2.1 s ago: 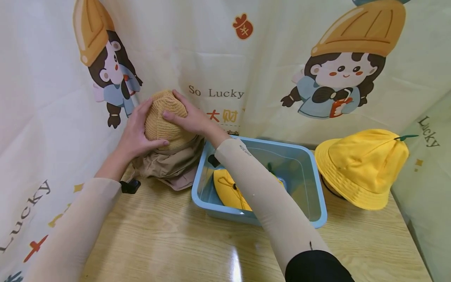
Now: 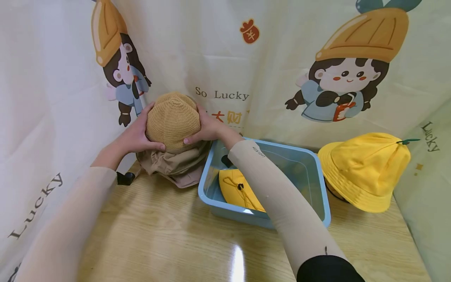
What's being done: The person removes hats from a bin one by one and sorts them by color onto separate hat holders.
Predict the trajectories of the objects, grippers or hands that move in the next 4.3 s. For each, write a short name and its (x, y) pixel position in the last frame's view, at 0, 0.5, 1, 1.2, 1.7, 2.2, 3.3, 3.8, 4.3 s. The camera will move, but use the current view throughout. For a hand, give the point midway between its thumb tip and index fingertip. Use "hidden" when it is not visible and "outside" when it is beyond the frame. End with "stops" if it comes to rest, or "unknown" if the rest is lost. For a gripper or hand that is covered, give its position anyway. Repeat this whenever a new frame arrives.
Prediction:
left hand: (156, 123) (165, 112) (163, 115) (163, 117) (164, 119) (164, 116) (170, 120) (173, 109) (172, 112)
right hand: (187, 119) (184, 115) (185, 123) (186, 125) (189, 129) (190, 125) (180, 120) (183, 112) (185, 121)

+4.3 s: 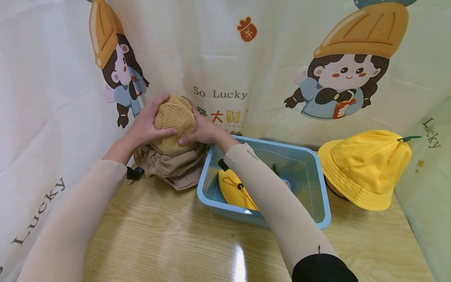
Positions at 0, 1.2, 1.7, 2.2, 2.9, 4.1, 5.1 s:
left hand: (170, 112) (170, 114) (193, 142) (216, 177) (227, 199) (226, 190) (225, 189)
right hand: (183, 120) (201, 118) (219, 124) (234, 137) (245, 151) (259, 175) (263, 179)

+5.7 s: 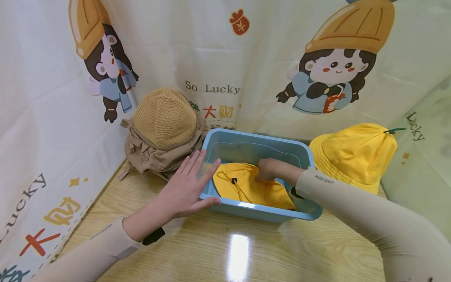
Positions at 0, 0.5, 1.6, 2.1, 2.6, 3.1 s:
yellow bucket hat with green sprout: (253, 186) (253, 187) (263, 156) (266, 144) (285, 151) (302, 147)
right hand: (258, 176) (253, 173) (270, 137) (287, 124) (305, 121) (323, 116)

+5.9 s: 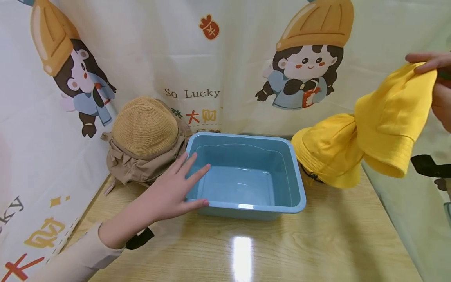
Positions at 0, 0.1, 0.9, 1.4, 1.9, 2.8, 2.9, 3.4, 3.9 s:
yellow bucket hat with green sprout: hidden (388, 120) (360, 134) (356, 132) (351, 132) (350, 130) (354, 129) (361, 124) (362, 120)
left hand: (210, 184) (226, 178) (337, 107) (357, 104) (355, 101) (355, 99) (354, 97) (351, 91) (350, 85)

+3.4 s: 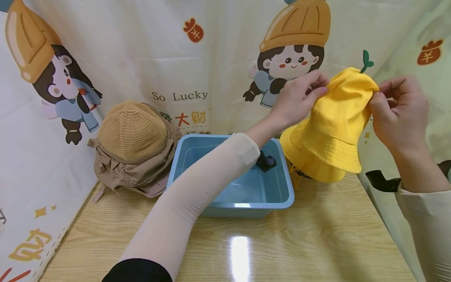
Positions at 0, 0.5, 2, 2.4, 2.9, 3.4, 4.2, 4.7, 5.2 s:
yellow bucket hat with green sprout: (340, 119) (341, 115) (331, 127) (326, 134) (323, 138) (323, 142) stops
left hand: (329, 88) (328, 83) (315, 97) (310, 107) (310, 111) (330, 120) (327, 130) (322, 135) (324, 138)
right hand: (385, 90) (381, 85) (373, 107) (364, 116) (358, 120) (347, 109) (348, 113) (350, 119) (338, 126)

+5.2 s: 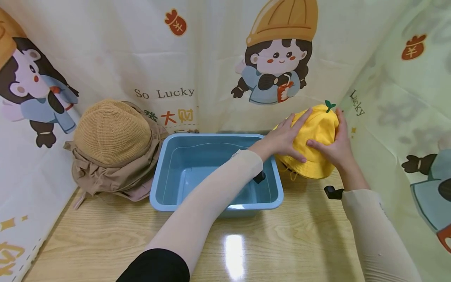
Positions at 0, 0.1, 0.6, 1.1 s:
left hand: (312, 135) (311, 137) (307, 139) (303, 137)
right hand: (327, 122) (326, 124) (328, 129) (337, 117)

